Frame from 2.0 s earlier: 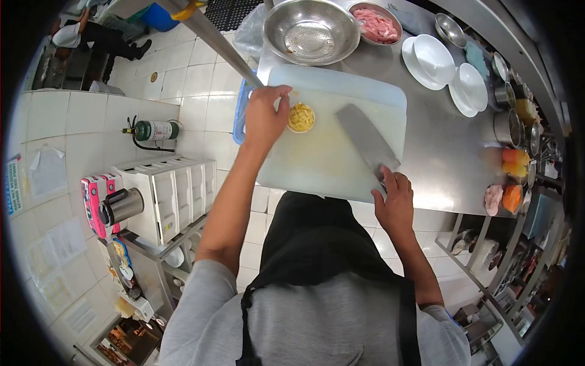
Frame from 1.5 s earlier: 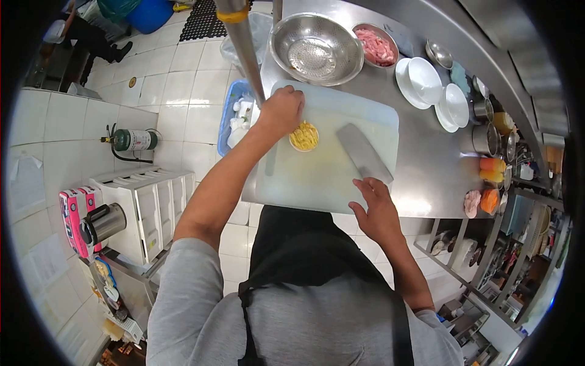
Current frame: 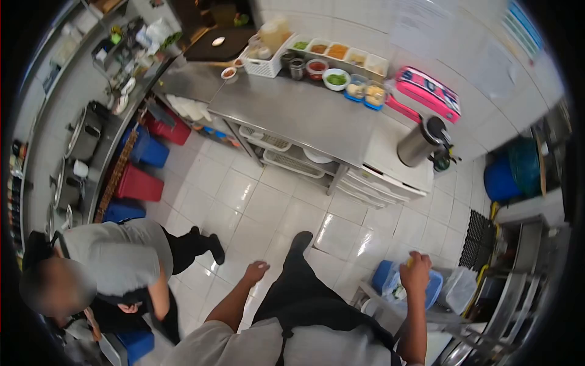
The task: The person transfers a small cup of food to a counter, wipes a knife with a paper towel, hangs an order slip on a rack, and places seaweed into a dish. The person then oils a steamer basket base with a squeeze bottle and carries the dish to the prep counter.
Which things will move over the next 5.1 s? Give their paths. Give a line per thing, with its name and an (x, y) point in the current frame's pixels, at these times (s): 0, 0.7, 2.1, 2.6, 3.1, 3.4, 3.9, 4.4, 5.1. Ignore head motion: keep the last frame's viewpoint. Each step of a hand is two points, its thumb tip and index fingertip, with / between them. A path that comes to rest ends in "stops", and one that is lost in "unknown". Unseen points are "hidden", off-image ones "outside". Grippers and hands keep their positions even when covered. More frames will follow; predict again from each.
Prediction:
small cup of yellow food: (409, 262) (311, 108) stops
steel cleaver: hidden hidden outside outside (391, 358) (385, 341) (407, 364) stops
left hand: (268, 267)/(266, 265) (232, 272)/(233, 275) (326, 257)/(319, 257) (381, 275)/(378, 270) (359, 267)/(356, 262) (358, 269)/(355, 263) (389, 259)/(389, 255) (397, 297)/(396, 289) (339, 328)/(340, 316)
right hand: (405, 268)/(412, 254) (254, 145)/(256, 119) outside outside outside outside outside unknown

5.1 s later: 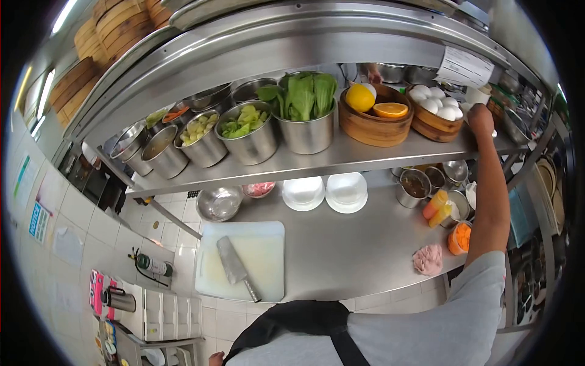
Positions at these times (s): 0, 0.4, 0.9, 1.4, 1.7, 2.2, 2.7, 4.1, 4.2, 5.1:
steel cleaver: (236, 265) (236, 265) (236, 265) (236, 265) (236, 265) (188, 267) (160, 267) (257, 264) (238, 271) (186, 274)
white paper towel: hidden (497, 100) (286, 263) (239, 292) (186, 286) (173, 271) (141, 249) (190, 261) (185, 264) (163, 257)
left hand: (218, 347)/(217, 344) (215, 346)/(215, 344) (275, 261)/(294, 260) (227, 284)/(241, 285) (174, 279)/(187, 279) (159, 268)/(170, 263) (132, 251)/(141, 242) (187, 261)/(190, 258) (179, 265)/(182, 262) (164, 271)/(162, 264)
right hand: (472, 111)/(475, 111) (504, 110)/(502, 107) (291, 272)/(289, 268) (276, 289)/(276, 279) (238, 293)/(240, 276) (194, 287)/(191, 277) (161, 282)/(162, 279) (254, 278)/(261, 273) (238, 282)/(242, 279) (180, 285)/(178, 287)

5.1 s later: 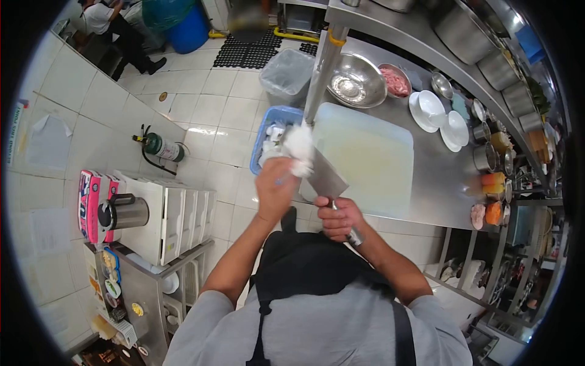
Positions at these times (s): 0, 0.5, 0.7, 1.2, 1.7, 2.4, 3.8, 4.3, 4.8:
steel cleaver: (324, 178) (329, 181) (339, 183) (365, 192) (414, 223) (373, 181) (362, 186) (388, 209) (369, 161)
white paper towel: (299, 148) (262, 120) (289, 131) (319, 134) (377, 152) (203, 173) (249, 154) (301, 142) (267, 189)
left hand: (293, 173)/(296, 161) (260, 126)/(261, 126) (280, 145)/(279, 139) (308, 138)/(311, 134) (368, 160)/(373, 157) (201, 175)/(200, 170) (245, 159)/(245, 156) (302, 155)/(304, 151) (267, 181)/(270, 188)
right hand: (331, 200)/(329, 204) (349, 209)/(341, 221) (352, 205)/(350, 205) (377, 224)/(374, 222) (411, 242)/(410, 240) (374, 203)/(372, 205) (377, 216)/(367, 225) (400, 229)/(391, 234) (372, 197)/(379, 180)

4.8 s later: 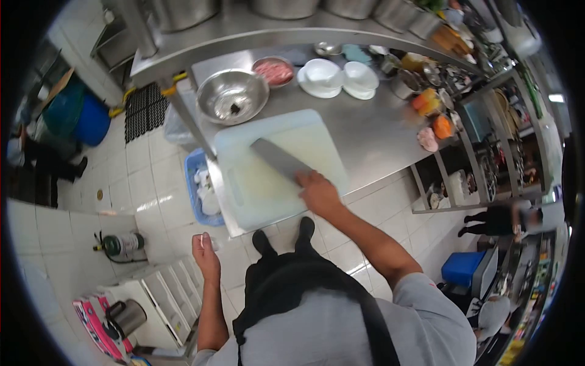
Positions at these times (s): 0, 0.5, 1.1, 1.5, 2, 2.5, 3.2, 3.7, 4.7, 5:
white paper towel: (207, 242) (170, 224) hidden hidden hidden hidden hidden hidden hidden hidden
pink cloth: (427, 139) (427, 139) (427, 139) (427, 139) (419, 137) (401, 140) (397, 143) stops
left hand: (203, 236)/(209, 239) (147, 209)/(151, 204) (223, 242)/(216, 241) (260, 295)/(252, 289) (275, 217)/(257, 203) (276, 213)/(252, 205) (278, 213)/(255, 207) (275, 215)/(251, 206) (278, 213)/(255, 205) (278, 215)/(257, 209)
right hand: (303, 194)/(300, 175) (281, 239)/(278, 227) (350, 217)/(347, 204) (418, 148)/(422, 133) (418, 134)/(420, 136) (400, 131)/(404, 137) (395, 141)/(398, 133) stops

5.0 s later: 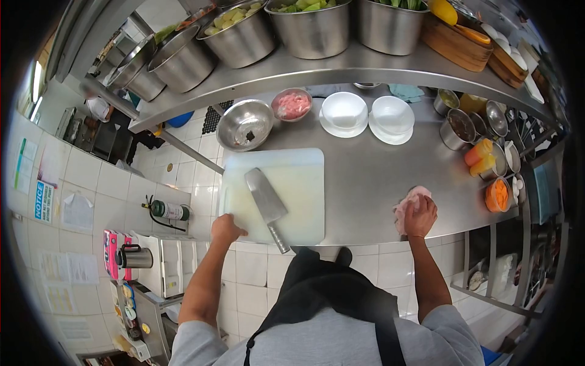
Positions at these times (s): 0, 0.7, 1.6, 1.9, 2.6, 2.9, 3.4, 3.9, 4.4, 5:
pink cloth: (411, 208) (412, 208) (411, 208) (410, 208) (399, 208) (400, 207) (400, 208) (400, 211) stops
dark seaweed piece: (250, 135) (250, 135) (250, 135) (250, 135) (244, 141) (241, 144) (235, 150) (244, 209) stops
left hand: (245, 236)/(232, 225) (245, 235)/(232, 223) (246, 235)/(231, 221) (244, 234)/(231, 223) (255, 140)/(246, 125) (256, 143)/(253, 140) (237, 152)/(231, 147) (233, 225)/(214, 204) (250, 264)/(235, 260) (258, 237)/(240, 228)
right hand: (412, 204)/(421, 195) (412, 203)/(421, 195) (411, 204)/(420, 195) (409, 203)/(420, 194) (400, 203)/(410, 195) (400, 202)/(410, 195) (401, 203)/(411, 195) (399, 204)/(411, 196) (398, 203)/(411, 195) (399, 207)/(412, 199)

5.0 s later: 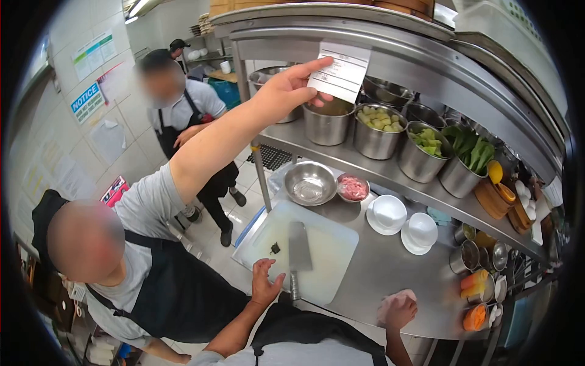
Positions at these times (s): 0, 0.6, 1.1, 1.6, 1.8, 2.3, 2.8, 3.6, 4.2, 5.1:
left hand: (283, 276)/(274, 262) (283, 257)/(271, 239) (277, 255)/(261, 232) (279, 254)/(269, 239) (279, 253)/(271, 241) stops

